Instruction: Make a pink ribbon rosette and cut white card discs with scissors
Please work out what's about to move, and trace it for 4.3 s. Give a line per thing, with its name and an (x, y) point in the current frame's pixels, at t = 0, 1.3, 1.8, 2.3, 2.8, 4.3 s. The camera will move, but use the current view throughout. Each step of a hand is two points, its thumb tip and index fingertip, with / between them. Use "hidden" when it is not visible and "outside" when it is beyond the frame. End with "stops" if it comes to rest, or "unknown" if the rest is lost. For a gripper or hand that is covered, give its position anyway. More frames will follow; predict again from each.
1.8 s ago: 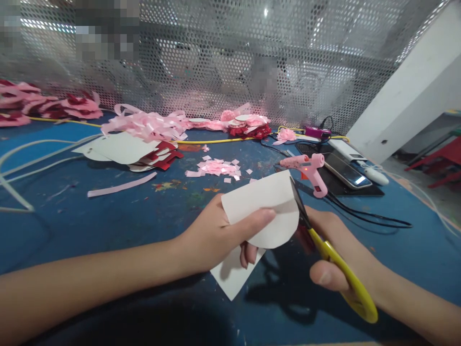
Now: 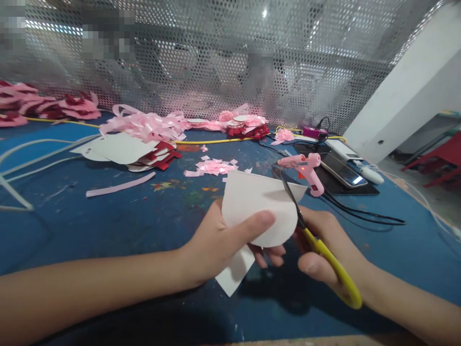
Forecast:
scissors with yellow and red handles: (308, 235) (310, 234) (316, 232) (310, 232) (318, 232) (310, 237)
white card cut into a disc: (259, 206) (265, 211) (263, 208) (265, 217) (265, 214) (266, 218)
white card offcut with round hole: hidden (265, 162) (280, 152) (258, 170) (296, 164) (271, 171)
left hand: (281, 214)/(277, 231) (274, 216)/(246, 251) (273, 214)/(238, 249) (276, 214)/(263, 245) (275, 214)/(258, 243) (279, 209)/(271, 230)
right hand: (303, 266)/(289, 243) (305, 261)/(281, 235) (319, 273)/(315, 245) (304, 259)/(290, 240) (315, 272)/(316, 245) (294, 275)/(267, 226)

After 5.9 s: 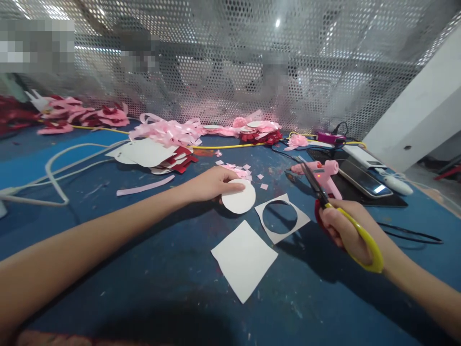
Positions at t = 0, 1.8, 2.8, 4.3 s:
scissors with yellow and red handles: (329, 208) hidden hidden (349, 260)
white card cut into a disc: (238, 196) (226, 201) stops
white card cut into a disc: (244, 259) (270, 188) (283, 206) (283, 216)
left hand: (248, 190)/(237, 197) (282, 215)/(276, 204) (317, 235)/(310, 227) (307, 233)/(299, 273)

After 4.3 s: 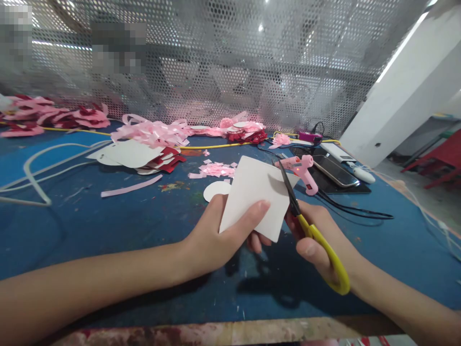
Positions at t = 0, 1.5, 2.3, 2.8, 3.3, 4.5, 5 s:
scissors with yellow and red handles: (304, 224) (308, 216) (309, 215) (310, 211) (311, 207) (294, 222) (305, 222)
white card cut into a disc: (257, 197) (256, 193) (257, 198) (260, 209) (267, 177) (247, 193) (260, 203)
left hand: (274, 207)/(269, 238) (266, 194)/(263, 210) (269, 200)/(263, 214) (269, 214)/(270, 218) (262, 206)/(268, 204) (264, 200)/(246, 240) (274, 213)/(245, 247)
right hand: (297, 253)/(288, 235) (300, 235)/(301, 229) (293, 225)/(308, 233) unknown

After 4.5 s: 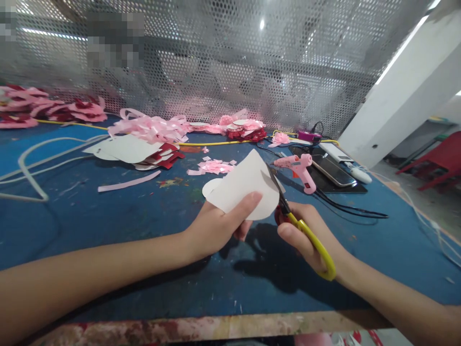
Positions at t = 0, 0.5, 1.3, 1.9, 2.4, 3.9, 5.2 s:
scissors with yellow and red handles: (292, 219) (303, 218) (304, 216) (295, 219) (295, 221) hidden (303, 219)
white card cut into a disc: (247, 189) (260, 200) (264, 198) (258, 204) (254, 202) (262, 195) (264, 206)
white card offcut with open curved hole: hidden hidden hidden hidden hidden (252, 159) (244, 176)
left hand: (263, 197)/(245, 236) (273, 209)/(245, 242) (266, 200)/(249, 220) (272, 210)/(267, 223) (267, 216)/(256, 225) (276, 208)/(254, 239) (277, 216)/(258, 232)
right hand: (274, 227)/(285, 233) (287, 235)/(294, 233) (289, 229)/(283, 224) (272, 231)/(267, 222) (280, 235)/(282, 230) unknown

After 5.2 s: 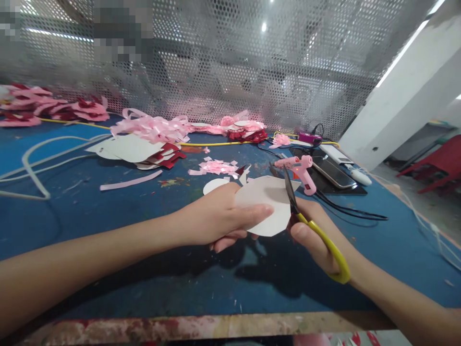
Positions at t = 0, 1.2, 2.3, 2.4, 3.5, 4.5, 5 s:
scissors with yellow and red handles: (302, 218) (299, 221) (294, 195) (290, 195) (295, 199) (282, 202) (276, 212)
white card cut into a disc: (264, 205) (255, 208) (221, 165) (217, 159) (222, 163) (239, 194) (245, 191)
white card offcut with open curved hole: (244, 176) (251, 169) (257, 215) (257, 215) hidden hidden hidden
left hand: (277, 215)/(258, 230) (263, 209)/(230, 233) (224, 173)/(221, 177) (223, 167)/(225, 164) (227, 173)/(223, 155) (242, 185)/(240, 181) (248, 191)/(244, 184)
right hand: (287, 230)/(284, 230) (281, 235)/(293, 232) (295, 200)/(305, 201) (286, 200)/(290, 187) (340, 232)/(335, 218) (267, 211)/(271, 202) (260, 225)/(273, 217)

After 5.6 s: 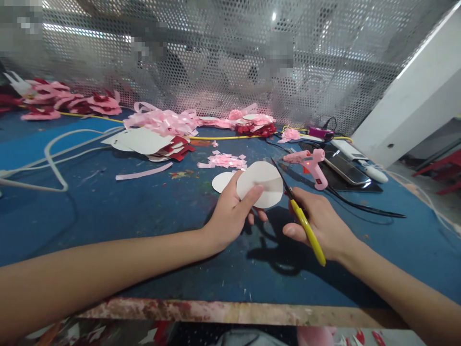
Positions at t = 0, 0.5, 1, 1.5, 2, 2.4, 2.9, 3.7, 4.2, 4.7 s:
scissors with yellow and red handles: (296, 208) (300, 208) (301, 205) (305, 199) (307, 184) (320, 170) (345, 156) (341, 160) (307, 175) (313, 177)
white card cut into a disc: (260, 185) (261, 184) (260, 184) (254, 197) (268, 194) stops
left hand: (266, 186)/(260, 180) (266, 186)/(260, 182) (265, 186)/(260, 181) (259, 184)/(259, 175) (271, 199)/(272, 202) (283, 186)/(277, 188) (299, 193)/(292, 196) outside (306, 166)/(299, 177) (312, 165)/(301, 179)
right hand: (281, 229)/(298, 217) (284, 227)/(305, 220) (286, 204)/(312, 219) (291, 201)/(314, 207) (306, 188)/(322, 194) (318, 175)/(325, 178) (341, 161)/(343, 160) (336, 166)/(342, 170) (312, 182)/(308, 180) (320, 174)/(311, 171)

